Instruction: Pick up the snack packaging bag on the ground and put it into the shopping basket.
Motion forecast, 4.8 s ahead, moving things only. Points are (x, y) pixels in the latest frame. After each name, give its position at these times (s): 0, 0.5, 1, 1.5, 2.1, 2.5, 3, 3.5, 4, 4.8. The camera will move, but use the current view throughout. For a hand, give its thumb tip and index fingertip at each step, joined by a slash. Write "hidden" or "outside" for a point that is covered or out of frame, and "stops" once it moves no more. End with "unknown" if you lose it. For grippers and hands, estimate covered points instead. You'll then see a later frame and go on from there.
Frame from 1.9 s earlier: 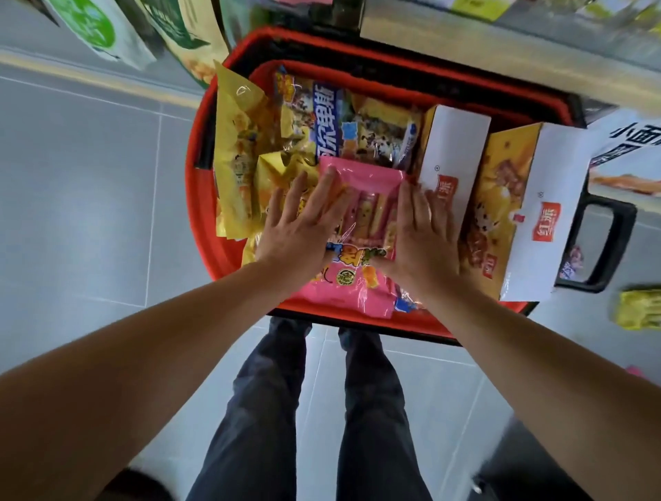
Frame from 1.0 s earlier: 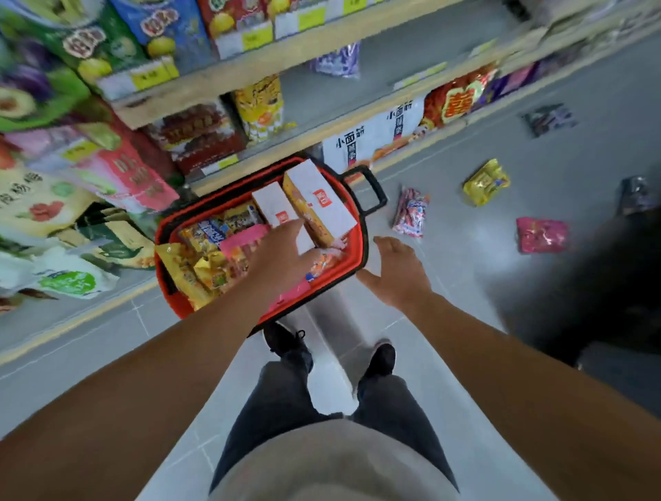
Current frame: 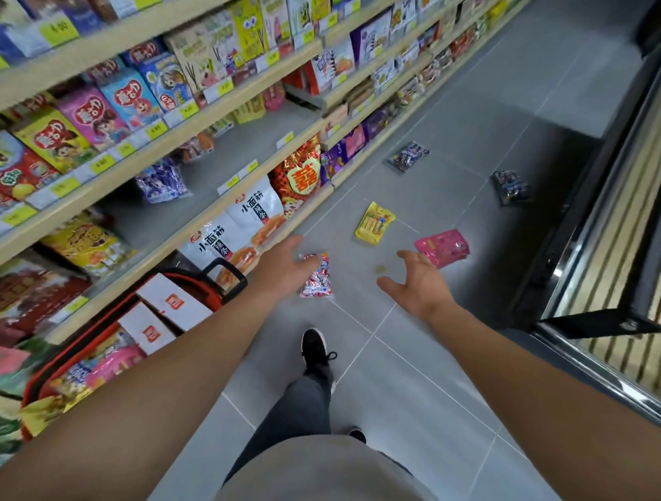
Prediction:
yellow snack bag: (374, 223) (374, 223) (374, 223) (374, 223) (374, 223) (376, 223) (378, 213) (400, 156) (410, 82) outside
left hand: (321, 256)/(304, 233) (328, 180)/(314, 175) (374, 146)/(361, 145) (392, 156)/(379, 156) (373, 214)/(367, 212) (371, 222)/(362, 224) (373, 215)/(369, 216) (394, 152)/(387, 160) (399, 79)/(393, 79) outside
right hand: (380, 278)/(401, 253) (375, 195)/(393, 183) (405, 167)/(418, 162) (416, 170)/(424, 172) (385, 221)/(393, 226) (379, 230)/(384, 232) (383, 220)/(384, 221) (407, 163)/(408, 163) (422, 88)/(424, 88) outside

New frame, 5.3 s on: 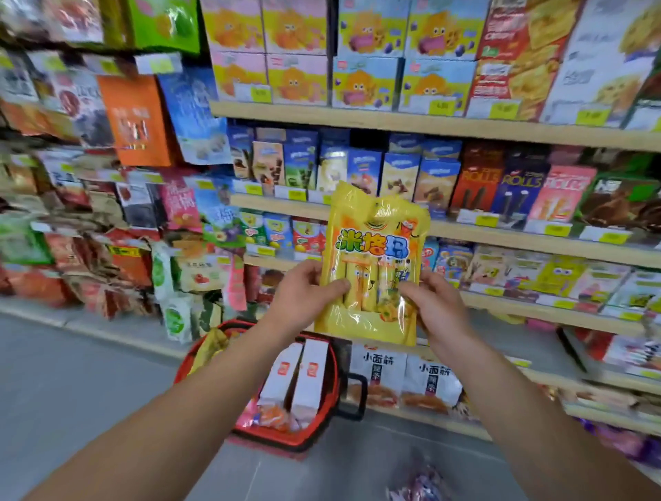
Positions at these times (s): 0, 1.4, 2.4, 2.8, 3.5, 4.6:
yellow snack bag: (373, 267) (260, 339) (274, 354) (267, 338) (267, 338) hidden
left hand: (348, 283)/(339, 282) (245, 343)/(242, 344) (264, 369)/(268, 346) (255, 342)/(260, 329) (346, 394)/(368, 372) outside
right hand: (395, 289)/(395, 279) (267, 355)/(272, 353) (269, 381)/(280, 362) (262, 357)/(281, 345) (354, 456)/(398, 458) outside

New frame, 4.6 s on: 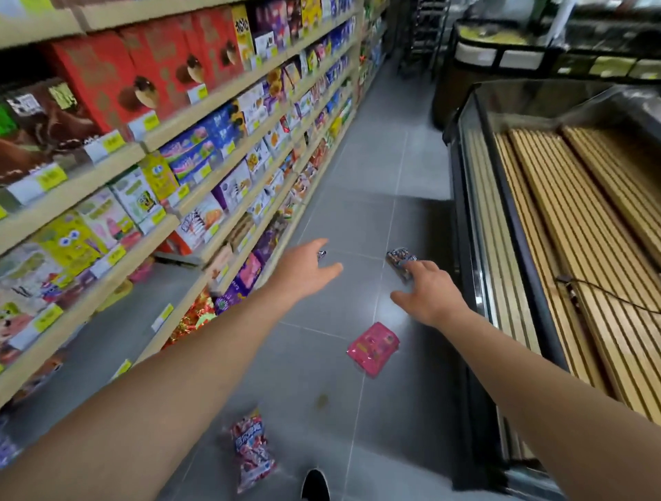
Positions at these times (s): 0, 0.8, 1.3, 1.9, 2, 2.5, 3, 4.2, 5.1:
pink snack bag: (373, 348) (373, 348) (373, 348) (373, 348) (376, 347) (373, 340) (373, 274) (286, 253) outside
left hand: (339, 263)/(324, 237) (394, 250)/(384, 241) (380, 280)/(371, 275) (366, 329)/(361, 325) (367, 332)/(362, 329) (367, 329)/(367, 327) (361, 264)/(362, 262) (287, 266)/(265, 260) outside
right hand: (392, 293)/(407, 264) (417, 267)/(429, 264) (403, 291)/(412, 295) (382, 345)/(392, 351) (382, 346)/(391, 352) (382, 338)/(381, 339) (381, 271)/(384, 269) (314, 257)/(306, 241) outside

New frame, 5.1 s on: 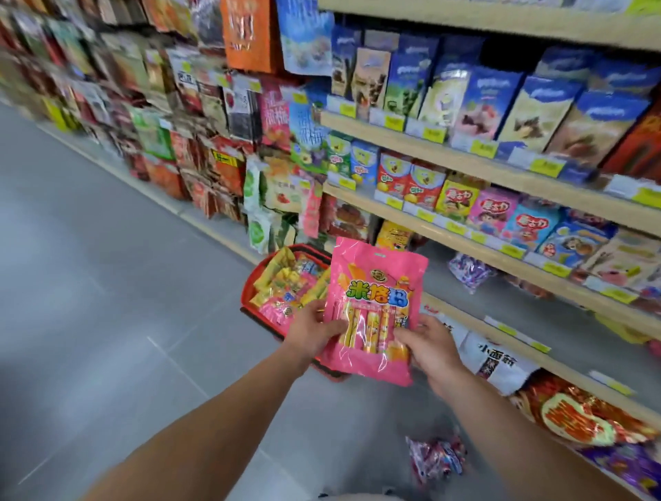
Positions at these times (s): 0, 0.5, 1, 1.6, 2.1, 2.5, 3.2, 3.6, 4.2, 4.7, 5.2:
pink snack bag: (373, 310) (313, 266) (288, 248) (298, 259) (301, 268) stops
left hand: (349, 327)/(339, 311) (292, 268)/(282, 261) (267, 246)/(263, 244) (278, 265)/(287, 254) (287, 269)/(294, 261) (286, 253)/(292, 247) (329, 293)/(350, 285) (383, 382)/(414, 364) (493, 430)/(504, 410) (509, 429)/(508, 411) (468, 447)/(462, 424)
right hand: (391, 334)/(397, 322) (323, 277)/(330, 275) (291, 252)/(301, 254) (283, 268)/(309, 261) (286, 276)/(313, 268) (286, 263)/(310, 261) (327, 336)/(363, 343) (386, 456)/(447, 475) (500, 500)/outside (533, 486)/(562, 493) (479, 475)/(491, 485)

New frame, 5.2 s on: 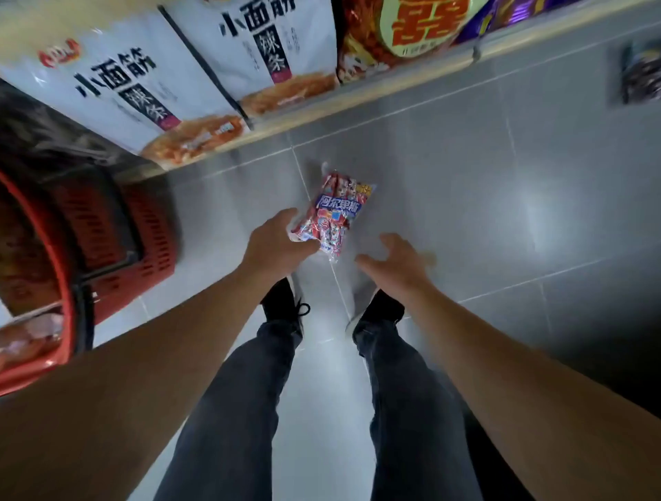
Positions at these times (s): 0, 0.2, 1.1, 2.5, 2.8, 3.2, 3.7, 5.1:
red lollipop bag with blue label: (335, 212) (335, 212) (334, 220) hidden hidden hidden hidden outside
left hand: (320, 244)/(297, 209) (316, 229)/(298, 207) (323, 221)/(317, 217) unknown
right hand: (358, 256)/(381, 236) (346, 240)/(364, 229) (338, 225)/(347, 220) unknown

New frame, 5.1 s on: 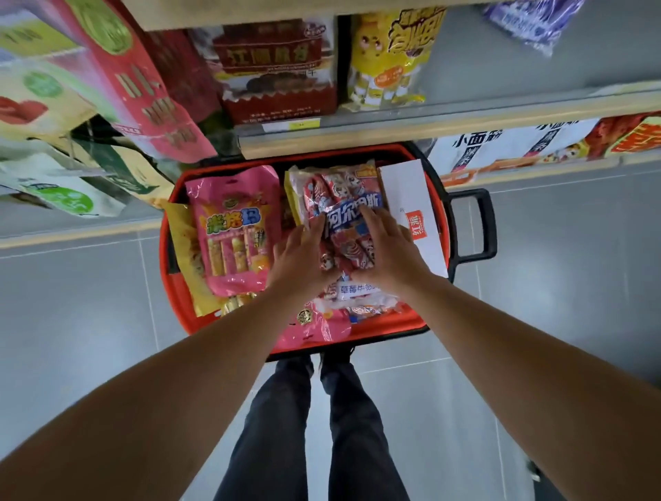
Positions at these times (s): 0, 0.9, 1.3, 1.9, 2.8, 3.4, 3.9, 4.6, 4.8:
red lollipop bag with blue label: (346, 229) (496, 420) hidden hidden hidden hidden hidden hidden hidden
left hand: (344, 271)/(318, 211) outside outside unknown
right hand: (345, 275)/(365, 204) outside outside outside outside outside outside outside outside

